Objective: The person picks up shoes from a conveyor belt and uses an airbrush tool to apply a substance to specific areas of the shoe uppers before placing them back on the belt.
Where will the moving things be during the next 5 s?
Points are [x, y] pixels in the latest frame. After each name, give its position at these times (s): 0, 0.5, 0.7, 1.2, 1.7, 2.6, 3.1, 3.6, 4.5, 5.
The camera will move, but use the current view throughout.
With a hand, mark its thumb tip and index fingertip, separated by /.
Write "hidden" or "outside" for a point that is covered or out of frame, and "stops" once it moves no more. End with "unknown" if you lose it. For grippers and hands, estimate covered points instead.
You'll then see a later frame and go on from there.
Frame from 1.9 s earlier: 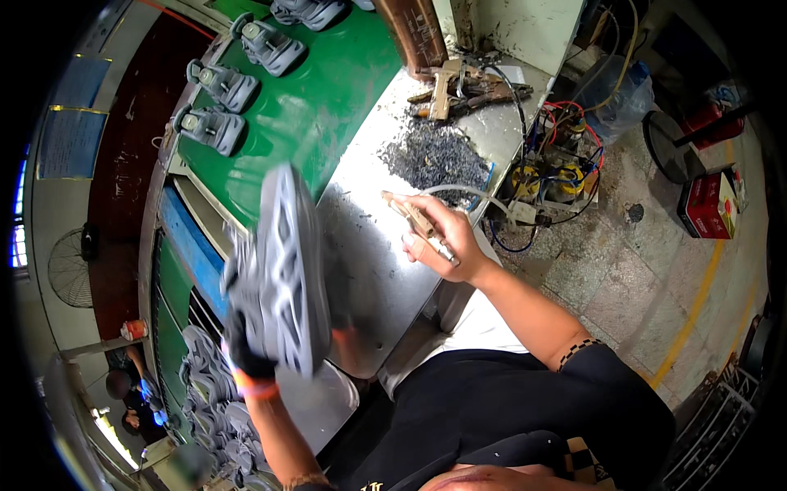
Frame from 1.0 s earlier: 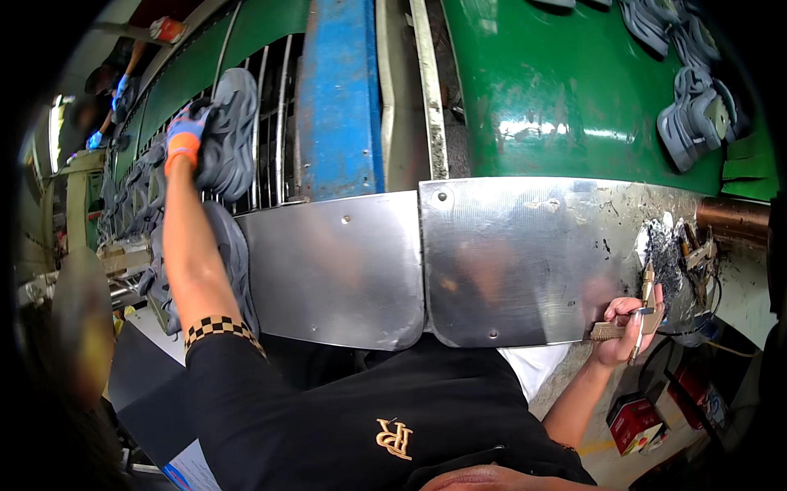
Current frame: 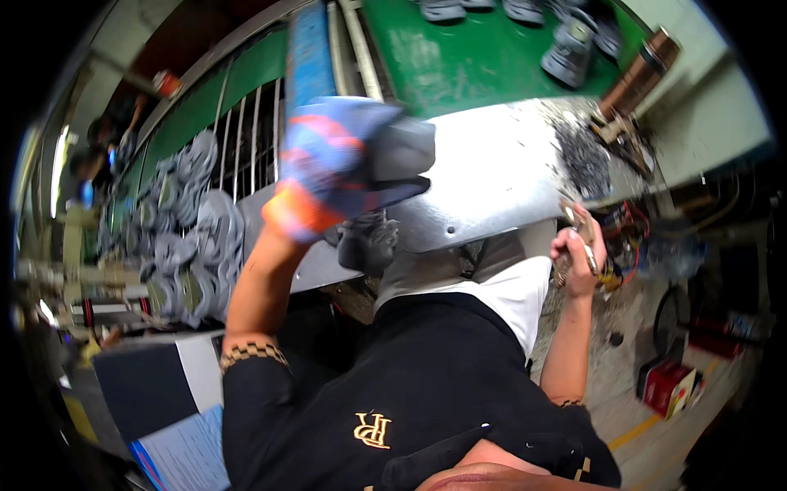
metal airbrush tool: [582, 236] [515, 160] [475, 112] [487, 128] [486, 192] [476, 238] [445, 193] [421, 172] [449, 187] [430, 210]
gray sneaker: [379, 184] [397, 165] [396, 150] [390, 140] [386, 149] [346, 187] [326, 208] [315, 216] [318, 213] [344, 211]
left hand: [409, 179]/[405, 108] [374, 134]/[346, 45] [376, 110]/[358, 36] [349, 83]/[346, 31] [329, 68]/[338, 31] [282, 144]/[285, 129] [254, 245]/[265, 232] [257, 247]/[258, 237] [258, 255]/[263, 244] [302, 274]/[320, 271]
right hand: [573, 233]/[575, 205] [486, 185]/[458, 91] [452, 133]/[423, 64] [468, 146]/[451, 94] [471, 206]/[461, 161] [469, 247]/[460, 212] [433, 198]/[431, 166] [418, 182]/[411, 131] [435, 191]/[418, 167] [422, 217]/[414, 186]

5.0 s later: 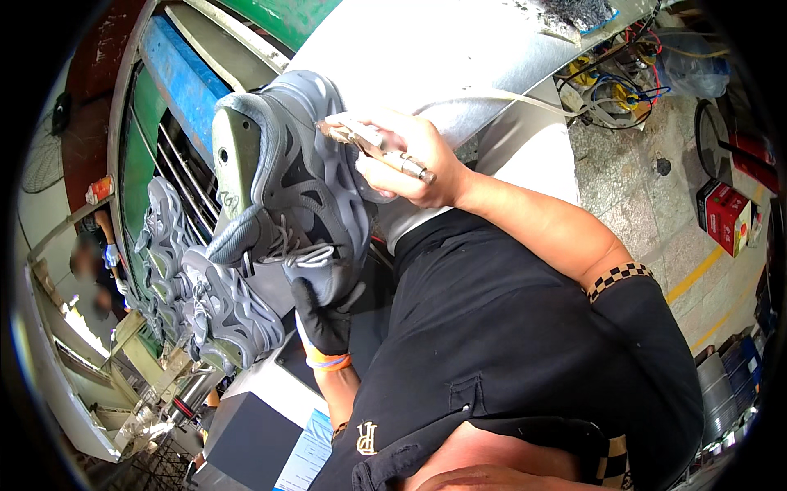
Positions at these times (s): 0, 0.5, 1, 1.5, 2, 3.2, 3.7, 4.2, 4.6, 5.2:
metal airbrush tool: [373, 145] [375, 152] [401, 177] [495, 174] [497, 189] [327, 20] outside outside outside [528, 124]
gray sneaker: [234, 304] [234, 304] [234, 304] [234, 304] [234, 304] [234, 304] [234, 304] [234, 304] [223, 310] [157, 320]
gray sneaker: [295, 187] [294, 175] [298, 167] [318, 168] [319, 151] [293, 152] outside hidden hidden hidden
left hand: [292, 285]/[313, 258] [312, 271]/[353, 245] [317, 257]/[373, 229] [366, 199]/[458, 192] [379, 119]/[469, 119] [278, 255]/[209, 212] [152, 20]/[169, 11] [145, 141]/[149, 135] [204, 258]/[182, 243] [155, 276]/[77, 223]
right hand: [366, 163]/[334, 128] [369, 171]/[336, 132] [399, 197]/[364, 157] [491, 202]/[454, 168] [487, 193]/[465, 135] [334, 50]/[301, 11] outside outside outside [514, 171]/[459, 49]

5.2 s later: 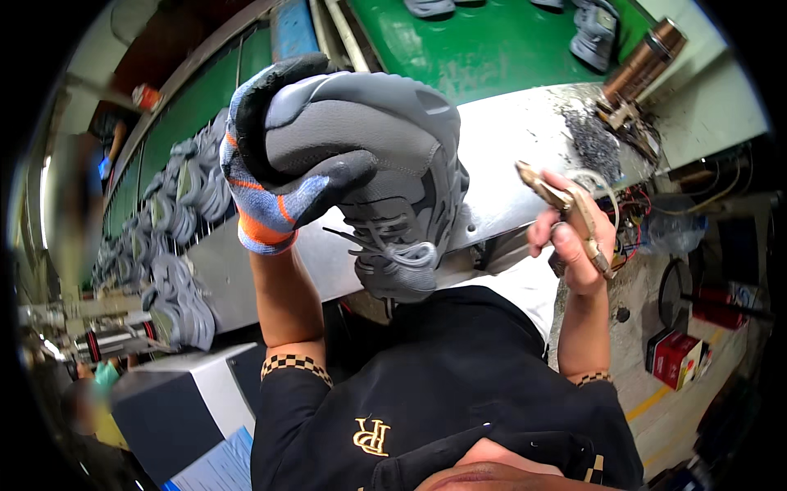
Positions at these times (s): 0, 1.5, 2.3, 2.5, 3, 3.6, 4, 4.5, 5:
metal airbrush tool: [568, 215] [464, 185] [470, 204] [454, 202] [417, 206] [423, 219] [458, 245] [512, 238] [500, 217]
gray sneaker: [375, 178] [350, 137] [331, 165] [325, 177] [322, 229] [347, 212] [346, 211] [376, 211] [385, 189]
left hand: [349, 162]/[294, 65] [263, 62]/[283, 45] [234, 106]/[274, 95] [243, 159]/[252, 138] [290, 297]/[305, 287] [339, 276]/[379, 276] [350, 268]/[393, 271] [404, 227]/[464, 252] [454, 217]/[475, 210]
right hand: [562, 229]/[546, 173] [450, 193]/[437, 149] [460, 214]/[445, 179] [444, 210]/[430, 176] [405, 209]/[399, 180] [412, 225]/[393, 205] [449, 255]/[427, 236] [496, 247]/[487, 244] [490, 221]/[488, 192]

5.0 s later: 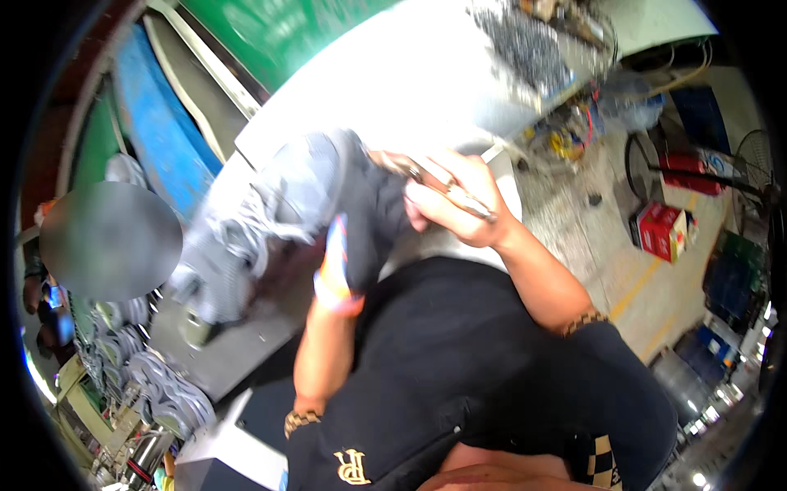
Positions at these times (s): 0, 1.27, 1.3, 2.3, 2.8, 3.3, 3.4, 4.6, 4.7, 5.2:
metal airbrush tool: [433, 182] [535, 97] [534, 95] [533, 83] [511, 170] [163, 377] [118, 238] [330, 209] [336, 203] [344, 218]
gray sneaker: hidden [150, 174] [153, 179] [236, 335] [248, 372] [209, 315] [185, 284] [194, 212] [198, 203] [200, 231]
left hand: [365, 224]/[394, 185] [134, 113]/[127, 123] [137, 125]/[125, 134] [131, 287]/[34, 244] [176, 339]/[36, 293] unknown
right hand: [421, 193]/[404, 152] [523, 86]/[514, 55] [525, 85]/[515, 54] [515, 75]/[499, 49] [500, 187]/[464, 113] unknown

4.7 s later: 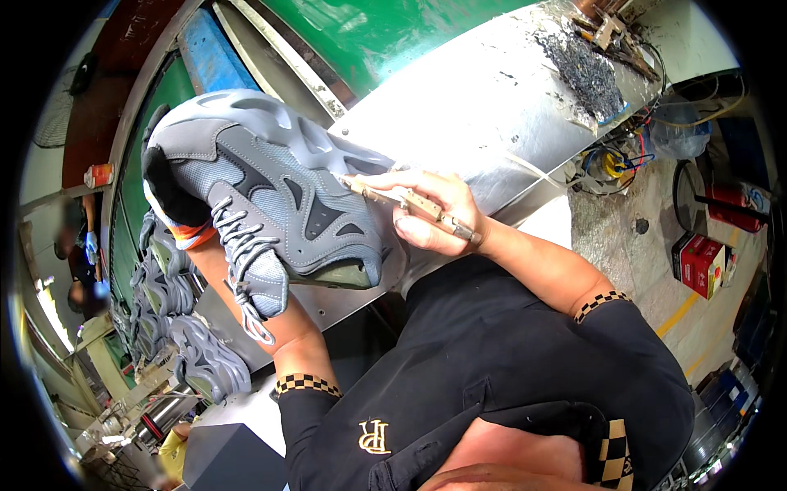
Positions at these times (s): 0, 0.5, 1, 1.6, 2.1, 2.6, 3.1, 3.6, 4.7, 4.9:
metal airbrush tool: [416, 204] [419, 217] [381, 212] [374, 220] [386, 230] [459, 229] [500, 197] [492, 107] [575, 116] [583, 113]
gray sneaker: [273, 190] [270, 216] [275, 239] [307, 253] [303, 248] [314, 241] [330, 226] [305, 241] outside outside
left hand: [140, 156]/[168, 116] [178, 200]/[172, 169] [239, 298]/[224, 276] [322, 333]/[349, 310] [330, 313]/[367, 286] [350, 283]/[414, 266] [384, 217]/[460, 204] [443, 253]/[409, 184] outside outside
right hand: [401, 227]/[371, 183] [416, 236]/[384, 200] [371, 228]/[349, 190] [365, 235]/[347, 200] [378, 250]/[358, 227] [452, 248]/[419, 227] [479, 220]/[469, 205] [477, 110]/[461, 87] [564, 109]/[560, 74] [577, 113]/[576, 78]

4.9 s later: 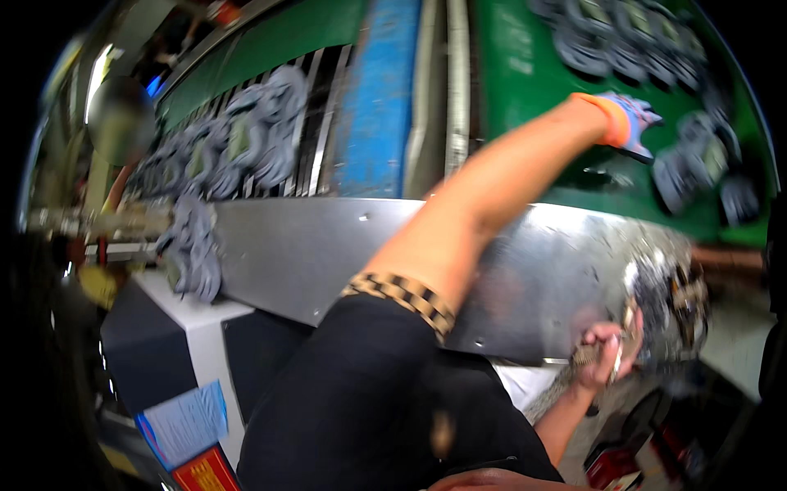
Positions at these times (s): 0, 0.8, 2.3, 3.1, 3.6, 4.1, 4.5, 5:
metal airbrush tool: [619, 340] [634, 329] [559, 436] [532, 343] [507, 342] [491, 344] [490, 325] [455, 318]
gray sneaker: [264, 129] [315, 124] [439, 332] [438, 252] [424, 223] [382, 217] [369, 205] [349, 239]
left hand: [641, 140]/[644, 101] [319, 168]/[310, 149] [410, 357]/[412, 128] [401, 183]/[422, 55] [365, 116]/[398, 46] [333, 104]/[368, 71] [271, 174]/[296, 152] [279, 294]/[299, 273]
right hand: [615, 339]/[639, 311] [633, 322]/[651, 296] [521, 451]/[566, 392] [507, 347]/[530, 290] [488, 345]/[501, 303] [479, 355]/[485, 312] [473, 336]/[476, 295] [442, 322]/[453, 284]

